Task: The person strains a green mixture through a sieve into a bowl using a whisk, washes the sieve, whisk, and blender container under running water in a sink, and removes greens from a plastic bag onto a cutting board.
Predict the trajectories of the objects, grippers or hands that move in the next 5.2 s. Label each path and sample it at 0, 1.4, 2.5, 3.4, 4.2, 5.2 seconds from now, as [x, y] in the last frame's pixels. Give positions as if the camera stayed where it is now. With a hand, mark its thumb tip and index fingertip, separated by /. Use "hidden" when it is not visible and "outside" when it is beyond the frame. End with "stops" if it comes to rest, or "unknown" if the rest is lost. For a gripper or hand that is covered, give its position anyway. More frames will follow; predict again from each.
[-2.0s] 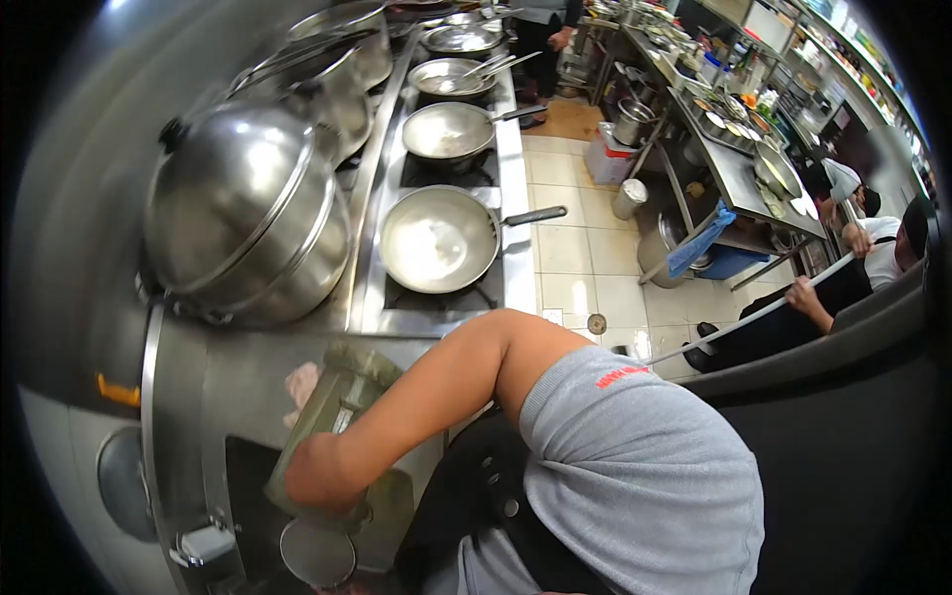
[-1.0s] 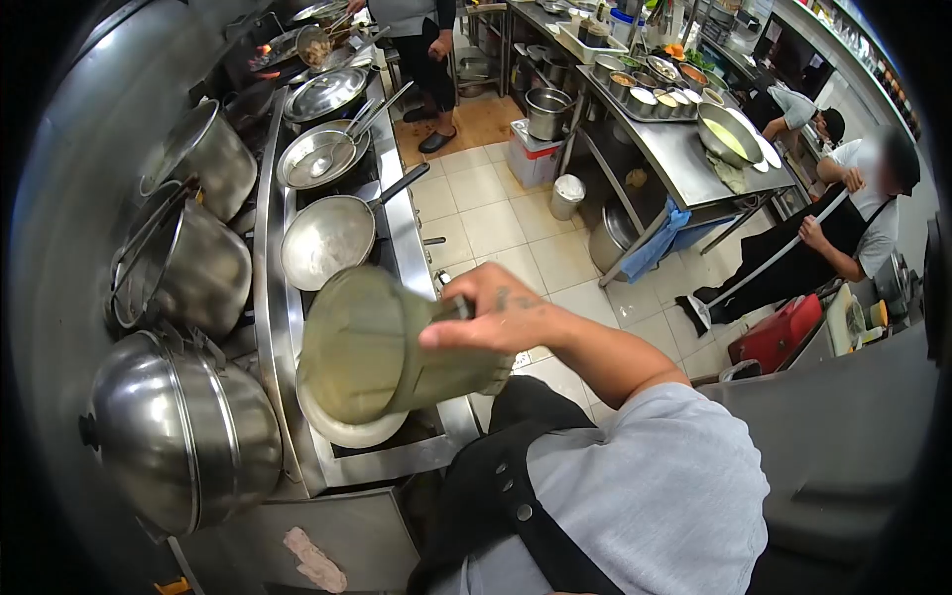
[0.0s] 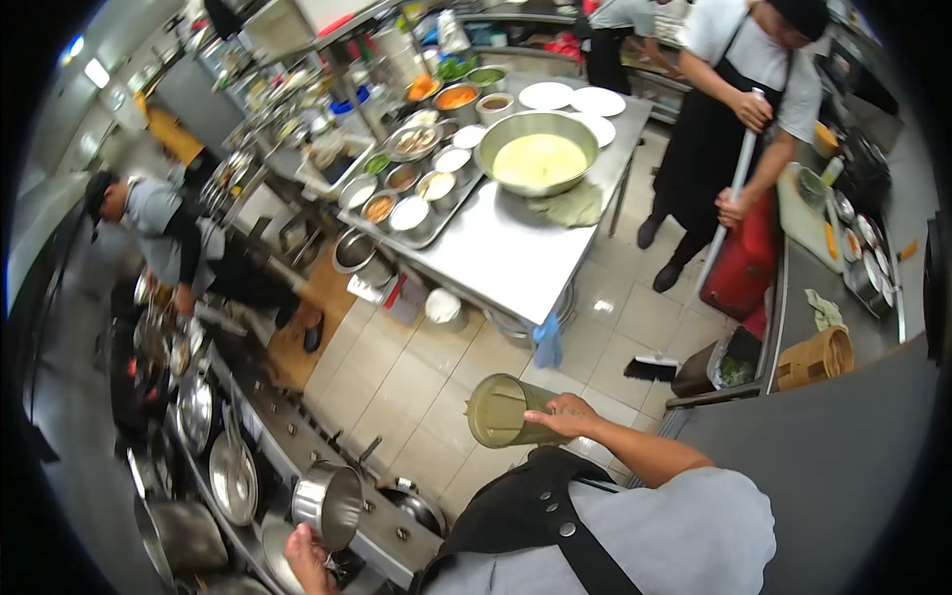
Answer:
translucent green-tinted blender jar: [513, 412] [804, 259] [844, 250] stops
round metal sieve: [329, 506] hidden [626, 329] [720, 181] [628, 256] [598, 382]
black-handled whisk: hidden hidden hidden [719, 220] [708, 216] [511, 5]
left hand: [303, 530]/[309, 530] [526, 354]/[513, 366] [628, 321]/[609, 334] [706, 169]/[708, 180] [634, 261]/[622, 266] [603, 378]/[608, 387]
right hand: [527, 417]/[562, 424] [826, 269]/[811, 283] [743, 237]/[745, 239] [718, 227]/[721, 231] [708, 229]/[704, 223] [517, 26]/[514, 29]

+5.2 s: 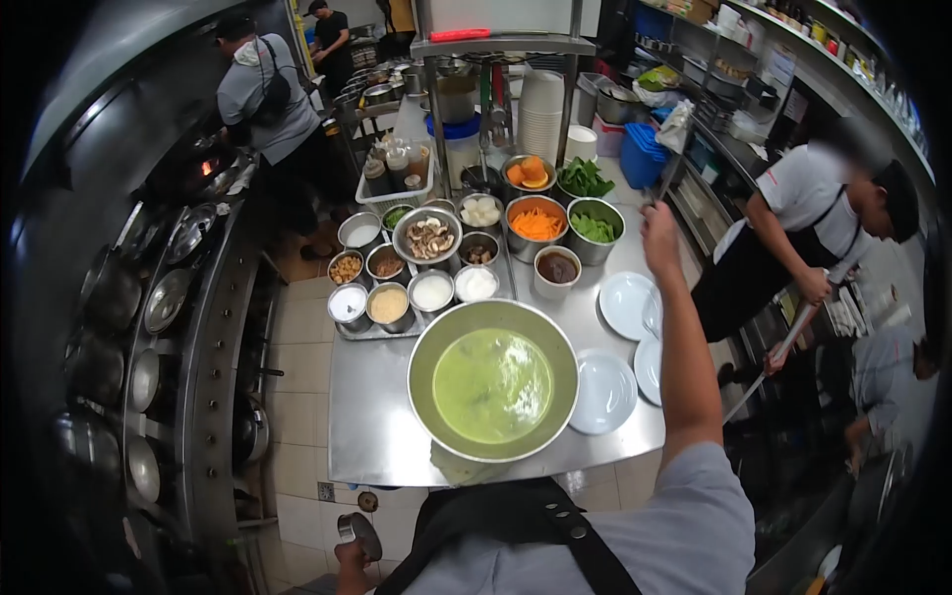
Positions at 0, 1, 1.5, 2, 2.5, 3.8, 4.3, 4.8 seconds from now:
translucent green-tinted blender jar: outside outside outside outside outside outside hidden [806, 588]
round metal sieve: [359, 537] [366, 580] [297, 528] [180, 426] [370, 381] [720, 537] [737, 469] [761, 431]
black-handled whisk: [668, 173] [516, 96] hidden hidden hidden hidden hidden hidden
left hand: [363, 540]/[360, 546] [388, 573]/[373, 581] [293, 529]/[299, 541] [177, 444]/[190, 452] [293, 407]/[327, 389] [724, 542]/[714, 532] [747, 464]/[736, 464] [763, 425]/[755, 425]
right hand: [644, 212]/[641, 211] [518, 89]/[526, 89] [626, 178]/[624, 168] [654, 500]/[652, 498] [617, 583]/[622, 579] outside unknown

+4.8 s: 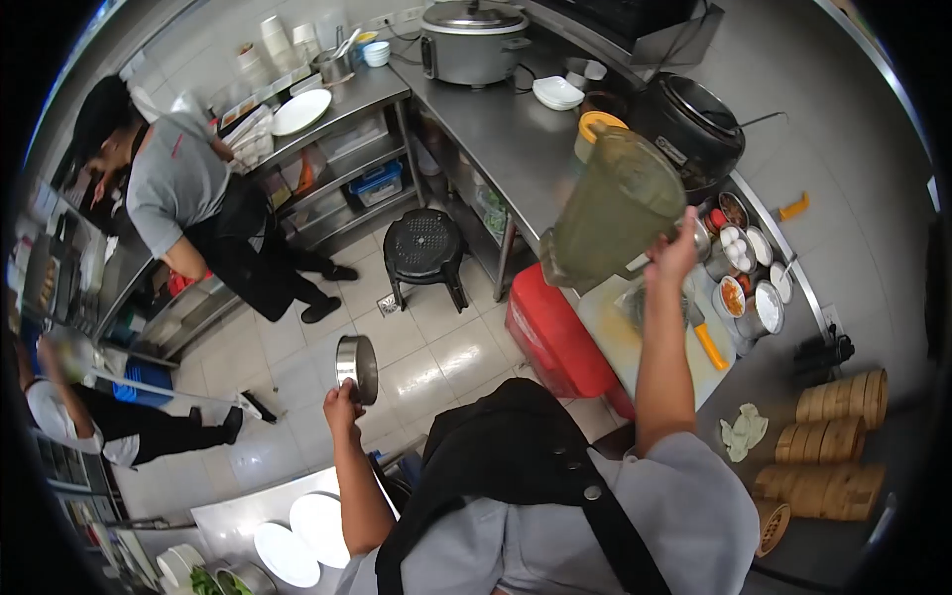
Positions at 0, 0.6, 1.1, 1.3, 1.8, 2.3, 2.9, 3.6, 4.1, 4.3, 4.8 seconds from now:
round metal sieve: [357, 370] [453, 321] [587, 301] [588, 312] [609, 306] [634, 305] stops
clear plastic bag with greens: [657, 304] [657, 304] [657, 304] [656, 305] [693, 328] [710, 380] [700, 382] [689, 378] [686, 381] [680, 377] [681, 355]
black round blender lid: [660, 307] [660, 307] [660, 307] [660, 307] [691, 330] [710, 378] [697, 390] [682, 390] [674, 388] [672, 391] [696, 422]
left hand: [348, 379]/[351, 390] [451, 345]/[439, 348] [580, 335]/[570, 326] [576, 352]/[572, 340] [595, 343]/[594, 332] [654, 380]/[654, 359] [682, 336]/[681, 344] [669, 345]/[671, 343] [672, 341]/[674, 338] [667, 336]/[669, 335] [663, 302]/[669, 300]
right hand: [694, 211]/[671, 216] [646, 217]/[645, 226] [695, 313]/[701, 307] [687, 294]/[688, 289] [726, 325]/[722, 326] [744, 368]/[737, 368] [744, 374]/[738, 375] [715, 403]/[711, 401] [696, 413]/[694, 409] [695, 411]/[692, 409] [710, 439]/[707, 442]

